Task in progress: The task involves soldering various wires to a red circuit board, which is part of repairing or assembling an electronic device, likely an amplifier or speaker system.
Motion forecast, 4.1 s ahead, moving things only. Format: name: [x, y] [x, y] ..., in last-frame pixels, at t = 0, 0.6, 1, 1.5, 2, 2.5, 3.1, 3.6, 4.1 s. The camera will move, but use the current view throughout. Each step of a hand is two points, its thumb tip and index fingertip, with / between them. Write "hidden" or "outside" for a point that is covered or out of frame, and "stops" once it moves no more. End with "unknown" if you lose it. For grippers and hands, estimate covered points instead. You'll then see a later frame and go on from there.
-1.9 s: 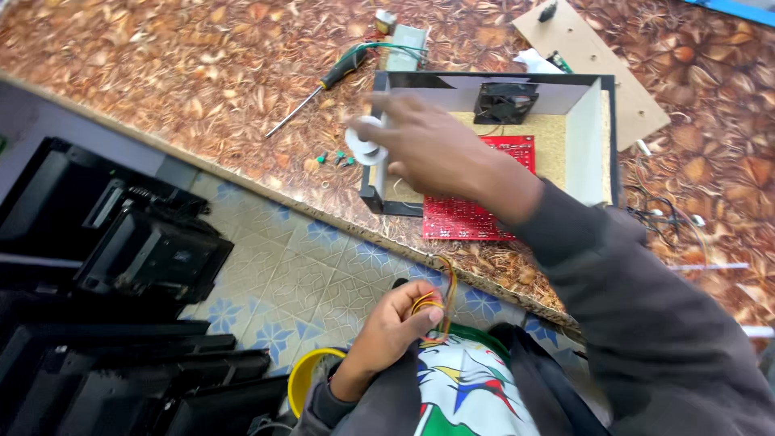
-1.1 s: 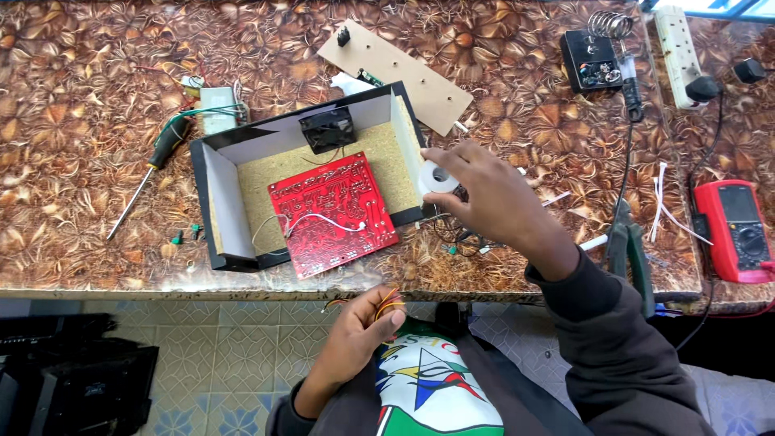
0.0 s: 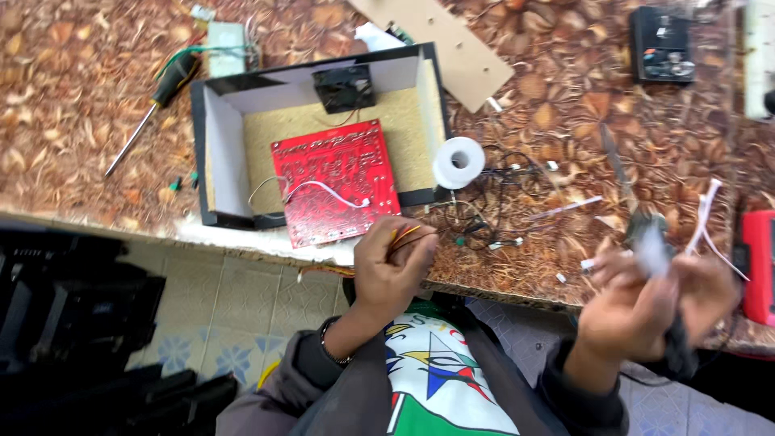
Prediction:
soldering iron: [651, 252] [545, 313] [538, 301] [543, 293] stops
left hand: [430, 238]/[428, 232] [440, 238]/[437, 238] [442, 238]/[435, 239] [441, 235]/[435, 234] stops
right hand: [666, 275]/[679, 265] [551, 319]/[566, 314] [550, 309]/[560, 304] [559, 294]/[559, 290] stops

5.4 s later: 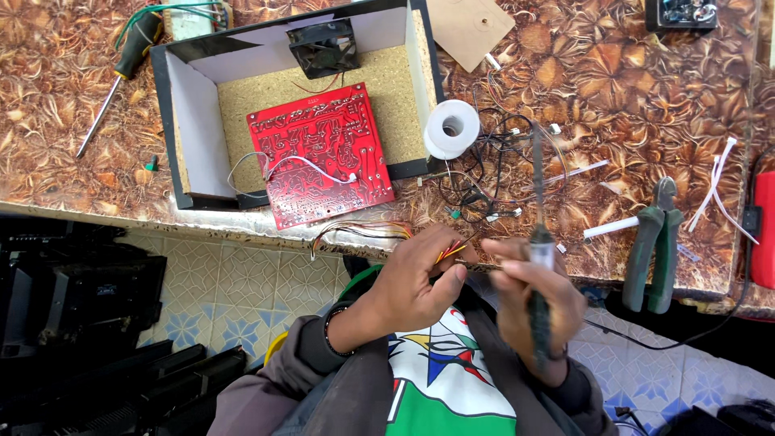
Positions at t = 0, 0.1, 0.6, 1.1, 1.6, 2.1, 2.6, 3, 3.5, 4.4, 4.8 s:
bundle of coloured wires: [446, 252] [451, 253] [425, 237] [404, 208] [406, 209] [405, 211] [406, 210] [405, 211] [405, 210] [405, 210] [411, 217]
soldering iron: [540, 253] [524, 246] [527, 237] [535, 258] [542, 271] [540, 268] [541, 267] [542, 266] [543, 266] [540, 265] [569, 268]
left hand: [467, 266]/[471, 261] [469, 268]/[470, 265] [444, 245]/[452, 247] [428, 205]/[425, 182] [431, 206]/[427, 200] [431, 205]/[427, 201] [432, 205]/[427, 201] [432, 206]/[425, 200] [430, 206]/[425, 200] [431, 205]/[426, 201] [434, 217]/[428, 210]
right hand: [496, 277]/[508, 267] [462, 263]/[485, 263] [470, 256]/[493, 260] [532, 304]/[539, 240] [573, 279]/[542, 253] [567, 273]/[538, 248] [571, 273]/[540, 250] [571, 272]/[540, 248] [572, 270]/[539, 250] [570, 270]/[537, 249] [599, 281]/[572, 249]

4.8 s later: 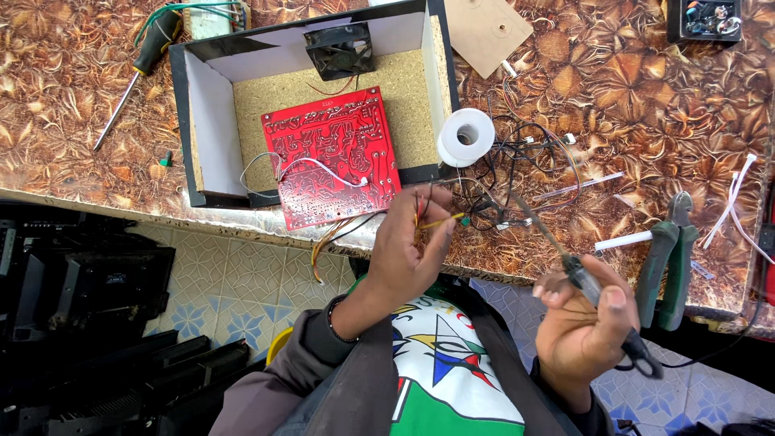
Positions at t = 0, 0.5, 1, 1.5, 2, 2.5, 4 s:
bundle of coloured wires: [424, 222] [467, 257] [465, 259] [449, 251] [413, 218] [415, 207] [416, 206]
soldering iron: [582, 280] [545, 251] [535, 253] [528, 246] [563, 254] [551, 278] [554, 271]
left hand: [447, 222]/[441, 215] [484, 262]/[487, 245] [483, 264]/[488, 244] [467, 255]/[477, 219] [440, 219]/[424, 197] [441, 207]/[428, 190] [441, 206]/[430, 189]
right hand: [614, 295]/[587, 260] [492, 259]/[504, 258] [476, 257]/[497, 260] [478, 253]/[491, 252] [532, 291]/[554, 243] [577, 286]/[556, 265] [578, 277]/[554, 261]

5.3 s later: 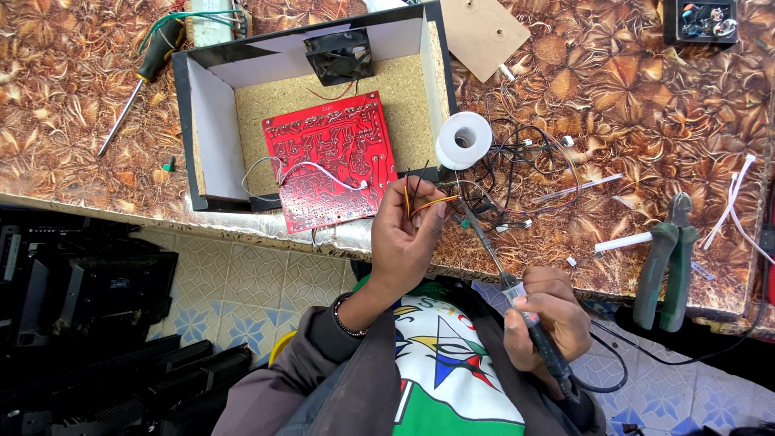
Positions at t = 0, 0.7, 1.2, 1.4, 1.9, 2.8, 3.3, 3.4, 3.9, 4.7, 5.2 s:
bundle of coloured wires: [414, 207] [413, 207] [419, 229] [432, 246] [434, 250] [439, 252] [459, 265] [460, 266] [447, 248] [417, 214] [416, 215]
soldering iron: [517, 297] [519, 297] [560, 272] [550, 253] [539, 256] [571, 264] [571, 246] [573, 244] [554, 239] [539, 283] [539, 279]
left hand: [439, 206]/[427, 191] [438, 207]/[426, 191] [446, 236]/[435, 217] [461, 257]/[451, 242] [463, 261]/[453, 245] [467, 265]/[457, 243] [484, 278]/[486, 260] [486, 280]/[487, 261] [468, 248]/[474, 246] [432, 209]/[436, 203] [432, 210]/[434, 202]
right hand: [515, 309]/[525, 302] [518, 311]/[525, 302] [544, 300]/[549, 283] [483, 275]/[523, 273] [496, 261]/[522, 278] [514, 277]/[548, 283] [516, 262]/[543, 263] [513, 259]/[541, 260] [498, 257]/[523, 260] [560, 295]/[563, 281] [561, 290]/[564, 276]

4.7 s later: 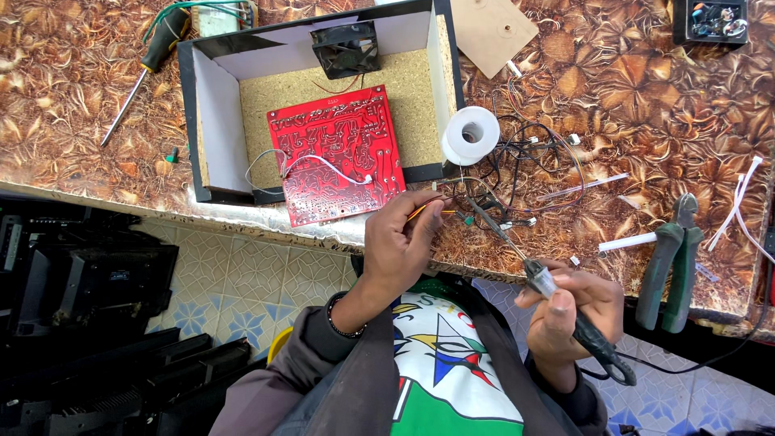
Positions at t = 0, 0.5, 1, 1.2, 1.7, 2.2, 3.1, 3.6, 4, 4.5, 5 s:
bundle of coloured wires: [421, 211] [420, 211] [421, 211] [421, 211] [421, 211] [421, 211] [445, 247] [451, 261] [445, 266] [431, 228] [433, 225]
soldering iron: [544, 282] [544, 278] [542, 275] [543, 275] [544, 276] [555, 277] [565, 246] [537, 241] [540, 240] [566, 274] [552, 271]
left hand: [437, 206]/[441, 199] [437, 207]/[439, 198] [436, 205]/[440, 199] [436, 205]/[440, 199] [436, 205]/[440, 199] [435, 207]/[440, 199] [467, 249]/[477, 257] [478, 258]/[491, 250] [472, 255]/[472, 253] [442, 205]/[436, 211] [443, 200]/[438, 204]
right hand: [565, 294]/[567, 280] [566, 289]/[569, 276] [563, 287]/[567, 274] [563, 288]/[567, 275] [564, 290]/[568, 275] [575, 290]/[577, 276] [514, 251]/[529, 257] [486, 255]/[504, 259] [493, 255]/[507, 257] [564, 303]/[560, 263] [575, 277]/[572, 267]

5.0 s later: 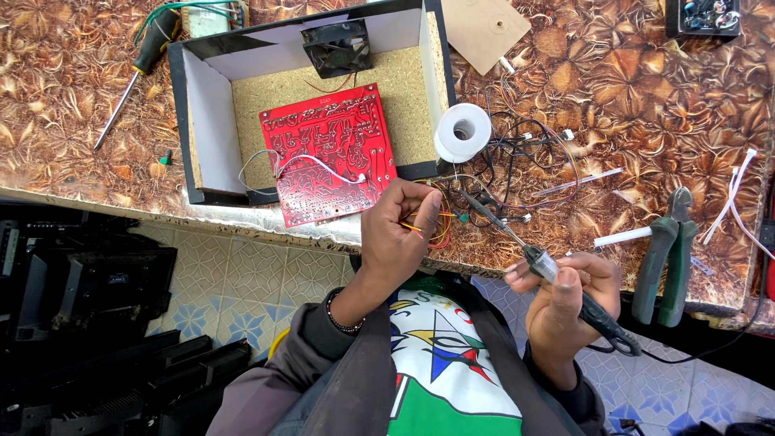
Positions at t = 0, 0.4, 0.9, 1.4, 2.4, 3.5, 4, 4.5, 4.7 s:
bundle of coloured wires: [426, 223] [426, 221] [426, 221] [426, 221] [426, 221] [453, 245] [442, 244] [430, 218] [430, 215]
soldering iron: [545, 266] [543, 265] [544, 264] [543, 263] [544, 262] [545, 232] [560, 229] [558, 242] [559, 252]
left hand: [436, 198]/[431, 202] [437, 197]/[432, 201] [436, 197]/[432, 199] [436, 197]/[433, 200] [436, 197]/[433, 199] [471, 259]/[475, 229] [461, 243]/[464, 250] [434, 208]/[437, 217] [432, 198]/[434, 209]
right hand: [568, 272]/[565, 262] [566, 271]/[563, 261] [565, 268]/[563, 260] [565, 267]/[565, 260] [566, 268]/[566, 259] [487, 248]/[509, 254] [504, 250]/[527, 252] [547, 286]/[562, 232] [569, 269]/[570, 242]

